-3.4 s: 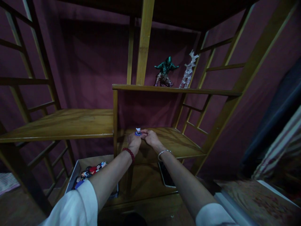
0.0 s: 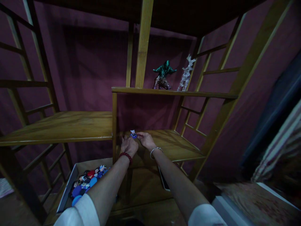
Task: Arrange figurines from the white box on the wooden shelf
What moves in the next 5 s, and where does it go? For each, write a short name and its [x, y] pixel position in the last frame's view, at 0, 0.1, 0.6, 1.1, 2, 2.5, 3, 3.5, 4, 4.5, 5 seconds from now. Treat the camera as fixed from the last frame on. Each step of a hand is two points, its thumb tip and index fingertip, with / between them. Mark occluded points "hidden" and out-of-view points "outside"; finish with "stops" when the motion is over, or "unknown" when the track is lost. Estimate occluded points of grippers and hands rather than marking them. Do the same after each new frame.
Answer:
left hand: [133, 143]/[133, 139] [133, 143]/[132, 138] [134, 141]/[131, 137] [134, 142]/[131, 137] [134, 143]/[131, 138] [135, 144]/[132, 139] [135, 145]/[136, 142] [134, 149]/[136, 149] [131, 156]/[134, 158] [125, 168]/[128, 170] [118, 181]/[120, 180]
right hand: [139, 137]/[135, 134] [139, 137]/[135, 135] [134, 135]/[133, 131] [134, 134]/[134, 132] [137, 137]/[135, 134] [139, 139]/[136, 137] [139, 142]/[136, 141] [138, 148]/[135, 148] [136, 156]/[134, 156] [130, 168]/[130, 167] [122, 181]/[121, 177]

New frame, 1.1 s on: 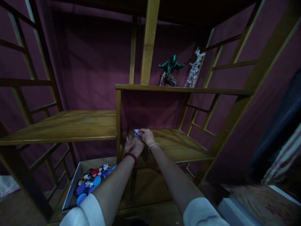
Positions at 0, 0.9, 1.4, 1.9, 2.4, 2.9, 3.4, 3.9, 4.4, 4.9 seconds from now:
left hand: [138, 141]/[135, 137] [138, 143]/[135, 137] [139, 144]/[136, 138] [139, 145]/[140, 142] [138, 149]/[140, 149] [135, 156]/[138, 158] [130, 169]/[132, 171] [123, 182]/[125, 181] [110, 196]/[113, 194] [99, 204]/[104, 202]
right hand: [138, 133]/[137, 132] [141, 136]/[139, 133] [143, 138]/[140, 136] [143, 142]/[140, 141] [142, 148]/[139, 148] [141, 157]/[138, 157] [134, 169]/[134, 168] [126, 182]/[125, 178] [117, 195]/[115, 191] [107, 199]/[103, 200]

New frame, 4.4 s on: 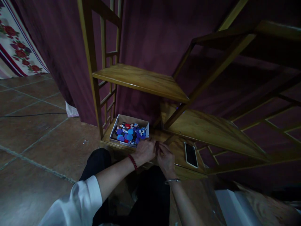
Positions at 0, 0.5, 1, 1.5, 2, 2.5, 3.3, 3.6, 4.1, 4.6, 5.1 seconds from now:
left hand: [154, 146]/[155, 146] [139, 147]/[141, 147] [131, 141]/[132, 142] [134, 141]/[133, 141] [135, 141]/[133, 142] [134, 140]/[133, 141] [132, 139]/[134, 140] [133, 139]/[135, 140] [134, 139]/[135, 138] [134, 139]/[135, 138] [131, 136]/[132, 137]
right hand: [158, 148]/[155, 144] [144, 146]/[140, 145] [142, 143]/[139, 141] [141, 143]/[137, 141] [139, 143]/[137, 140] [139, 142]/[137, 139] [140, 141]/[138, 138] [141, 141]/[139, 136] [140, 141]/[138, 136] [140, 141]/[138, 137] [143, 140]/[140, 135]

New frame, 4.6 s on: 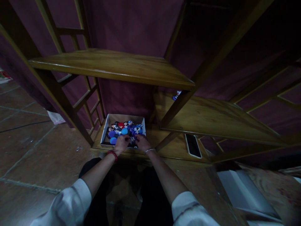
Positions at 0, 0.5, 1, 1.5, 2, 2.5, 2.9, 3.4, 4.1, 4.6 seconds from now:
left hand: [129, 140]/[130, 138] [125, 138]/[127, 138] [124, 140]/[127, 141] [125, 142]/[127, 141] [126, 143]/[127, 141] [130, 137]/[132, 135] [133, 132]/[136, 128] [133, 133]/[135, 131] stops

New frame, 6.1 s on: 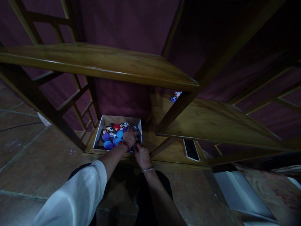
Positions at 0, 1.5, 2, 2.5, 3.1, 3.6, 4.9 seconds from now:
left hand: [137, 138]/[136, 135] [133, 132]/[134, 131] [131, 131]/[133, 131] [130, 137]/[133, 136] stops
right hand: [136, 148]/[134, 148] [135, 145]/[132, 145] [136, 145]/[132, 145] [136, 145]/[133, 144] [136, 144]/[133, 142] [137, 143]/[135, 144] [139, 141]/[137, 141]

